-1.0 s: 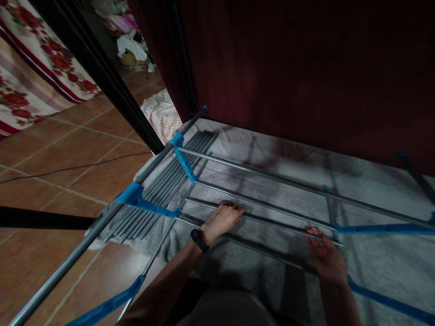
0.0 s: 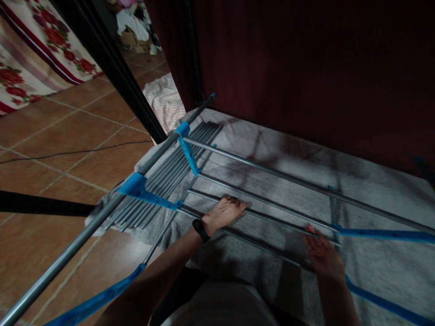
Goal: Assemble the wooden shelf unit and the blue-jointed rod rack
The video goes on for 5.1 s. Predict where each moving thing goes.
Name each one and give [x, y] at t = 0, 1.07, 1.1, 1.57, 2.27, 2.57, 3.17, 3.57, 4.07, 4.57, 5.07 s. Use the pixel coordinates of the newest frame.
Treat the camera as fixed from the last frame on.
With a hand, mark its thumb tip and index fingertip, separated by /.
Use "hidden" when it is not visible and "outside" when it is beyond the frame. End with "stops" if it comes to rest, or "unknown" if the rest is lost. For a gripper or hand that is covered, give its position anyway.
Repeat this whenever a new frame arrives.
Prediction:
gray metal rod: [253, 213] [254, 213] [254, 213] [254, 211] [255, 214] [254, 214] [255, 215] [250, 213] [255, 221] [246, 224] [247, 223]
left hand: [244, 215]/[243, 210] [230, 208]/[231, 204] [230, 208]/[230, 204] [232, 208]/[231, 203] [231, 207]/[230, 204] [232, 207]/[231, 205] [232, 208]/[231, 206] [232, 207]/[232, 204] [234, 214]/[234, 211] [235, 224]/[231, 221] [236, 224]/[232, 220]
right hand: [318, 238]/[317, 232] [319, 234]/[322, 237] [318, 234]/[321, 237] [316, 234]/[320, 234] [311, 235]/[314, 236] [311, 235]/[314, 235] [292, 234]/[291, 225] [289, 233]/[290, 230] [292, 247]/[292, 240] [303, 261]/[292, 253] [307, 264]/[293, 255]

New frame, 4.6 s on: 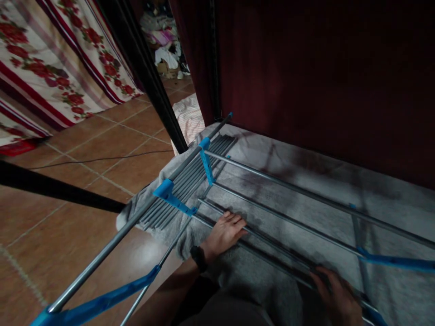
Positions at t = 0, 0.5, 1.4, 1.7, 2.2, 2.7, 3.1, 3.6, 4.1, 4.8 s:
right hand: [323, 286]/[310, 276] [328, 291]/[311, 278] [328, 288]/[309, 275] [319, 280]/[309, 272] [315, 278]/[312, 273] [311, 276]/[313, 269] [311, 275]/[313, 267] [311, 275]/[313, 267] [311, 274]/[314, 266] [313, 279]/[312, 267]

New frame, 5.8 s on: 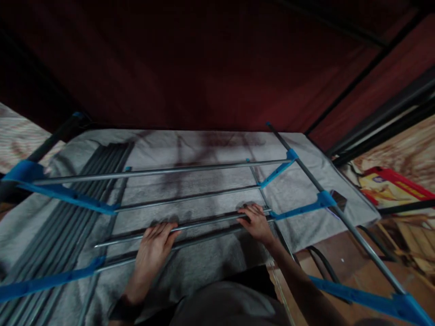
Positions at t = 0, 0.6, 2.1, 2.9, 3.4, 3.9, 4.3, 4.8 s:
left hand: [178, 232]/[177, 229] [180, 231]/[177, 227] [179, 233]/[177, 232] [180, 233]/[178, 230] [176, 233]/[181, 234] [176, 232]/[180, 234] [173, 234]/[182, 229] [168, 230]/[167, 228]

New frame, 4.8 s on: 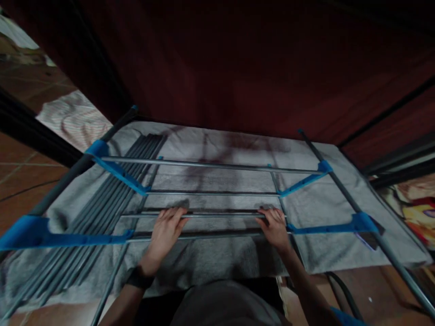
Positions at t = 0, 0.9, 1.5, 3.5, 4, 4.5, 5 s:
gray metal rod: [212, 214] [217, 211] [217, 214] [220, 218] [217, 217] [219, 213] [215, 211]
left hand: [188, 218]/[187, 216] [189, 220]/[189, 216] [187, 219]/[186, 216] [186, 225]/[194, 221] [185, 225]/[194, 219] [179, 218]/[184, 214] [177, 217]/[179, 214]
right hand: [257, 219]/[257, 213] [281, 210]/[291, 203] [282, 205]/[283, 209] [286, 211]/[284, 213] [281, 214]/[281, 212] [282, 211]/[283, 210] [282, 207]/[283, 206]

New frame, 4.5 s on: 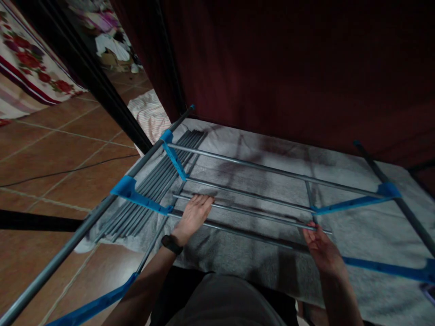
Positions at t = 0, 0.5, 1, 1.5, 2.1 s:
gray metal rod: [245, 212] [242, 208] [245, 206] [243, 202] [244, 200]
right hand: [316, 228]/[316, 227] [316, 224]/[318, 224] [317, 217]/[317, 223] [317, 209]/[319, 211] [315, 205]/[320, 207]

